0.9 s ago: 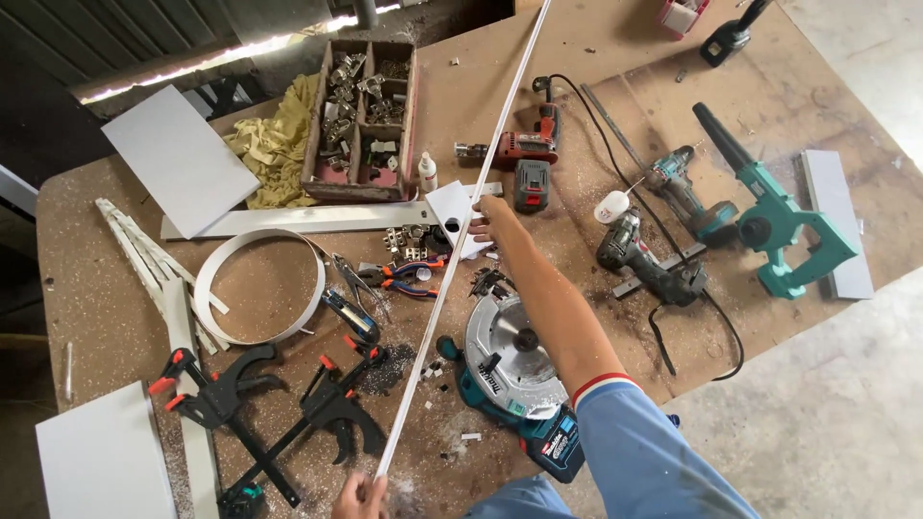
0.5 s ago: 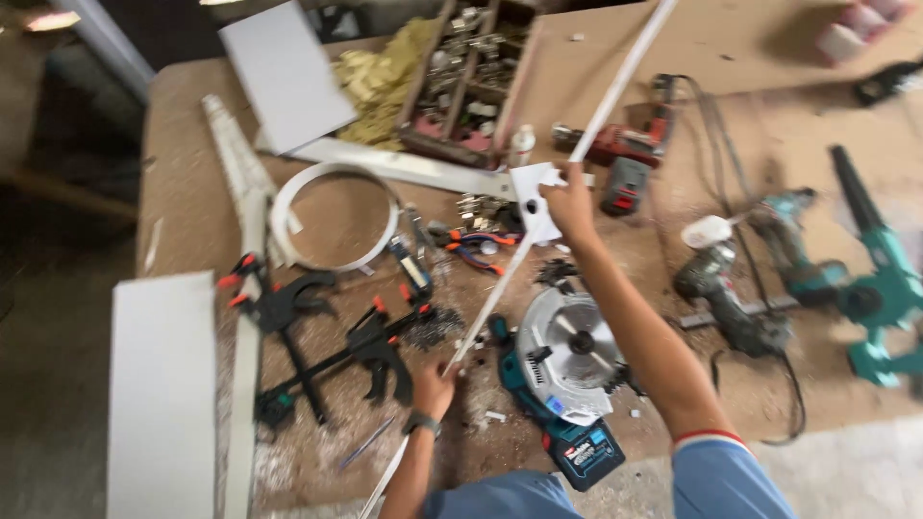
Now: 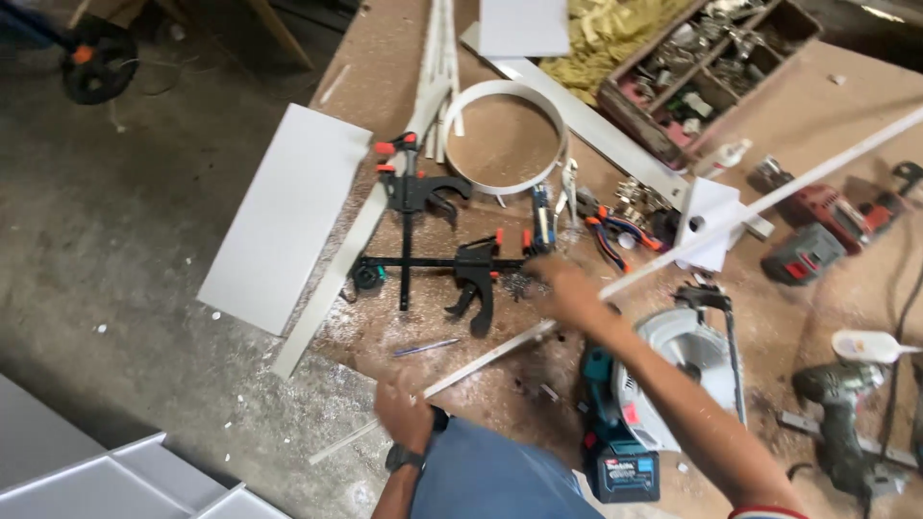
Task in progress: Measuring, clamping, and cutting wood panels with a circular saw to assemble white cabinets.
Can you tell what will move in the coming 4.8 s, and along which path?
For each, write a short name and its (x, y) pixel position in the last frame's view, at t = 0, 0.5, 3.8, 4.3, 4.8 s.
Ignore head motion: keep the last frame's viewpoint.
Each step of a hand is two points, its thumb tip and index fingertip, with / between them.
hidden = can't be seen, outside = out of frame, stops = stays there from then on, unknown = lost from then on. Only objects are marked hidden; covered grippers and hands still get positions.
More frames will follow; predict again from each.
long thin white trim strip: (671, 257) (600, 291) hidden hidden hidden
left hand: (423, 394)/(407, 370) (397, 414)/(390, 414) unknown
right hand: (536, 295)/(532, 267) (438, 413)/(422, 376) outside outside outside

